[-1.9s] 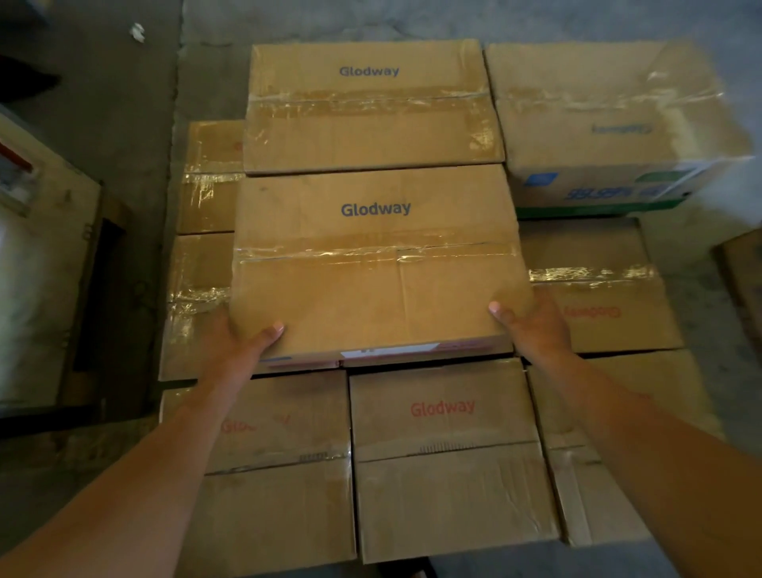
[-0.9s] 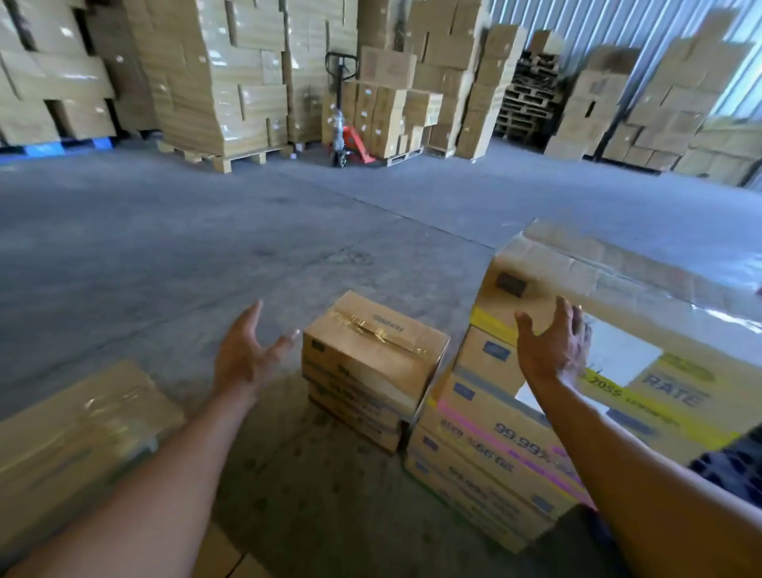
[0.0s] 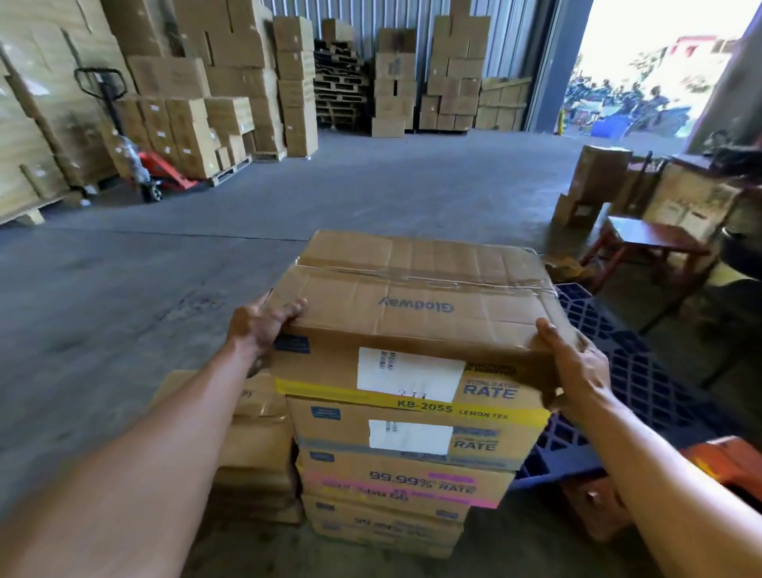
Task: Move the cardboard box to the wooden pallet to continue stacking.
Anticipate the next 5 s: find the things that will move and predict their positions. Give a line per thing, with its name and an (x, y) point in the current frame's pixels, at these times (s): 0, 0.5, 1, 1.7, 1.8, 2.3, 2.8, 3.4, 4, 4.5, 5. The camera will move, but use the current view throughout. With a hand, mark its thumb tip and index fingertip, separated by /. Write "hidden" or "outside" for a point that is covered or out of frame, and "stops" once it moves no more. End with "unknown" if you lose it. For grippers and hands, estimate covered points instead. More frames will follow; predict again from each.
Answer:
carton with yellow stripe and white label: (414, 324) (178, 395) hidden outside outside outside outside outside stops
carton with gray stripe and white label: (411, 435) (411, 435) (411, 435) (411, 435) (411, 435) (411, 435) (411, 435) (411, 435) (411, 435) (415, 357) (417, 364)
left hand: (305, 301)/(278, 292) outside unknown
right hand: (538, 320)/(549, 324) (371, 347)/(405, 307) outside outside outside outside outside (140, 452)/(159, 416) (488, 383)/(519, 370) (500, 377)/(518, 377) (517, 379)/(541, 353)

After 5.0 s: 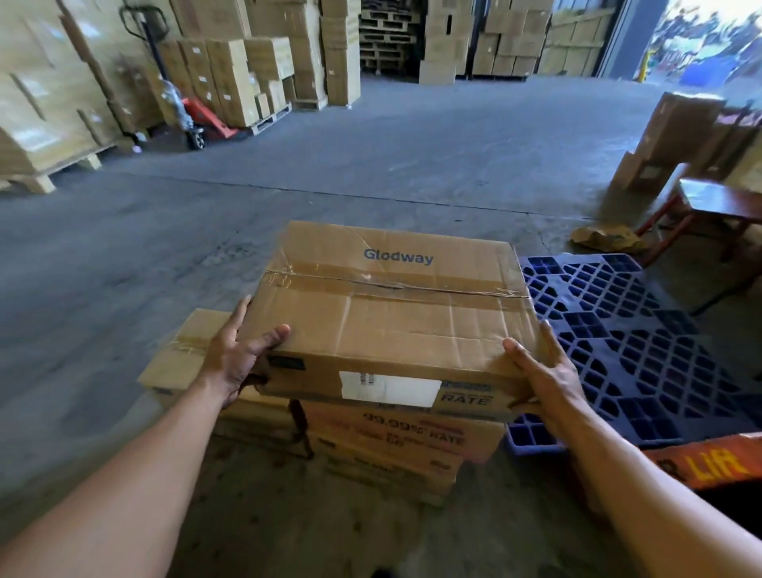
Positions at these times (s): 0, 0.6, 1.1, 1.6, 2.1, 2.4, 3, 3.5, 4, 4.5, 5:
carton with gray stripe and white label: (395, 316) outside hidden hidden outside outside hidden hidden hidden hidden hidden
carton with pink stripe: (402, 429) (402, 429) (402, 429) (402, 429) (402, 429) (402, 429) (402, 429) (402, 429) (402, 429) (409, 373) (384, 332)
left hand: (288, 323)/(251, 292) outside unknown
right hand: (505, 341)/(541, 318) (298, 556)/(328, 438) unknown

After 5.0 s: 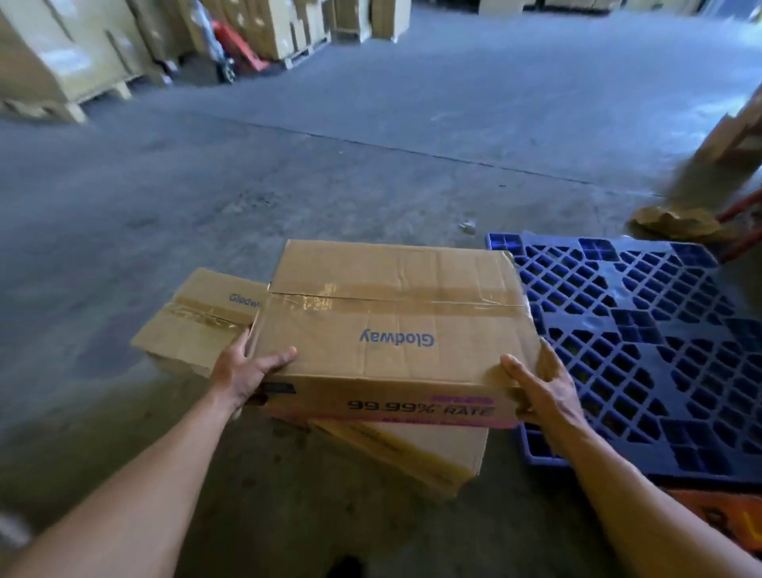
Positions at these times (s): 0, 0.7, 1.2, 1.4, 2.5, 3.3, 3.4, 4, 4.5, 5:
carton with pink stripe: (393, 331) (76, 517) outside outside outside outside stops
right hand: (502, 357)/(531, 336) outside/(307, 498) outside outside outside outside outside outside (475, 461)/(509, 394) (501, 342)/(520, 321)

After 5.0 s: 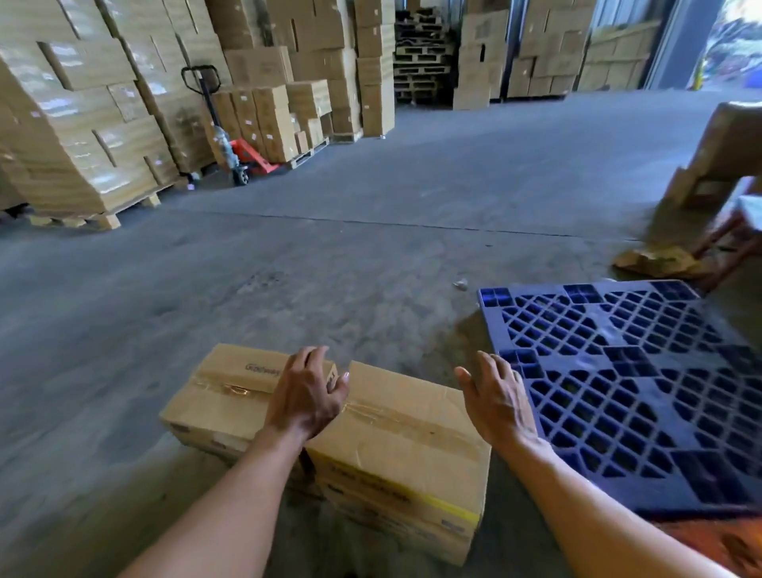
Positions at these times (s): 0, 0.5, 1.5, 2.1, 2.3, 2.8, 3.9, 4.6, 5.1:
plain-topped carton with yellow stripe: (402, 441) (402, 441) (414, 424) (345, 410) (286, 462) outside hidden outside outside
left hand: (346, 377)/(327, 354) (353, 416)/(343, 396) (339, 367)/(320, 378) (218, 459)/(167, 439) outside unknown
right hand: (461, 371)/(478, 354) (450, 445)/(476, 449) (481, 380)/(504, 396) (452, 378)/(479, 352) (420, 462)/(446, 397) outside unknown

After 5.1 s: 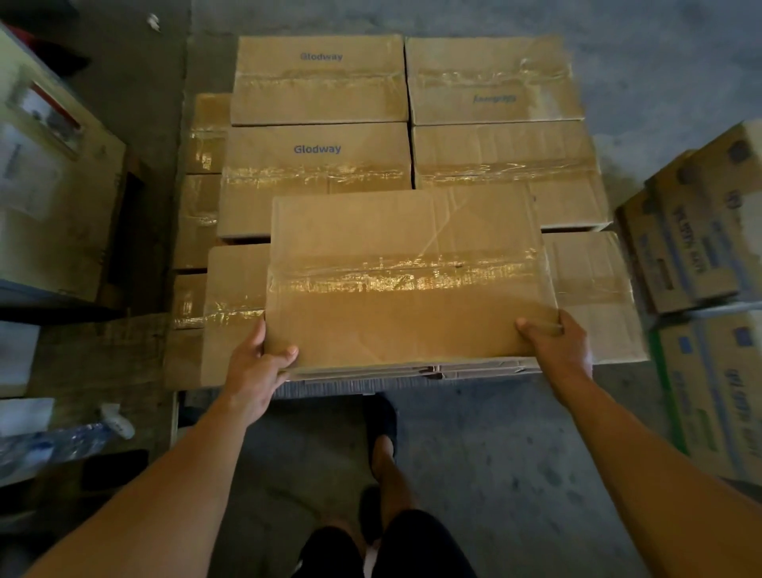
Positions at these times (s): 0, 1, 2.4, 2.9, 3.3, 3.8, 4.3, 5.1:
plain-topped carton with yellow stripe: (407, 277) (408, 292) hidden hidden hidden hidden hidden (457, 297)
Glodway carton with blue stripe: (729, 381) (729, 381) (729, 381) (729, 381) (729, 381) (747, 400) outside outside
left hand: (298, 350)/(265, 316) (299, 366)/(264, 329) outside outside outside outside outside outside
right hand: (518, 317)/(551, 310) (521, 331)/(557, 323) outside outside outside outside outside outside

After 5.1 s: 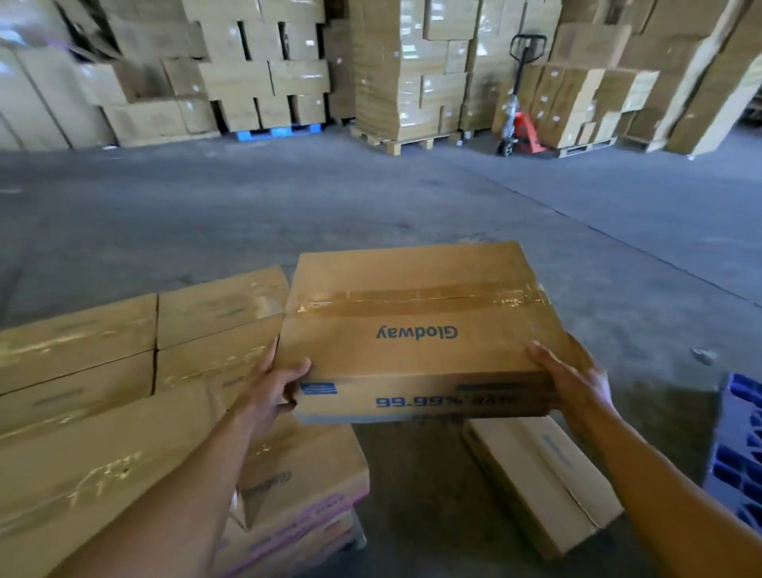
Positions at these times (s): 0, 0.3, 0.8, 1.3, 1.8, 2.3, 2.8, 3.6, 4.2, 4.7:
Glodway carton with blue stripe: (417, 331) (363, 370) (326, 412) (306, 419) (297, 405) (297, 405) (297, 405) hidden hidden hidden
Glodway carton with green stripe: (542, 483) (542, 483) (542, 483) (542, 483) (542, 483) (542, 483) (542, 483) (542, 483) (562, 451) (633, 423)
left hand: (314, 363)/(281, 336) (252, 430)/(223, 409) (249, 461)/(208, 451) (233, 482)/(193, 470) (234, 475)/(201, 458) (363, 365)/(350, 348) (551, 386)/(537, 368) (496, 429)/(482, 403) (525, 405)/(512, 405) (554, 381)/(546, 368)
right hand: (530, 342)/(559, 332) (436, 350)/(461, 331) (404, 370)/(415, 361) (387, 391)/(402, 383) (392, 397)/(412, 379) (523, 398)/(544, 384) (635, 436)/(661, 449) (557, 512)/(587, 549) (626, 504)/(633, 520) (730, 483)/(748, 505)

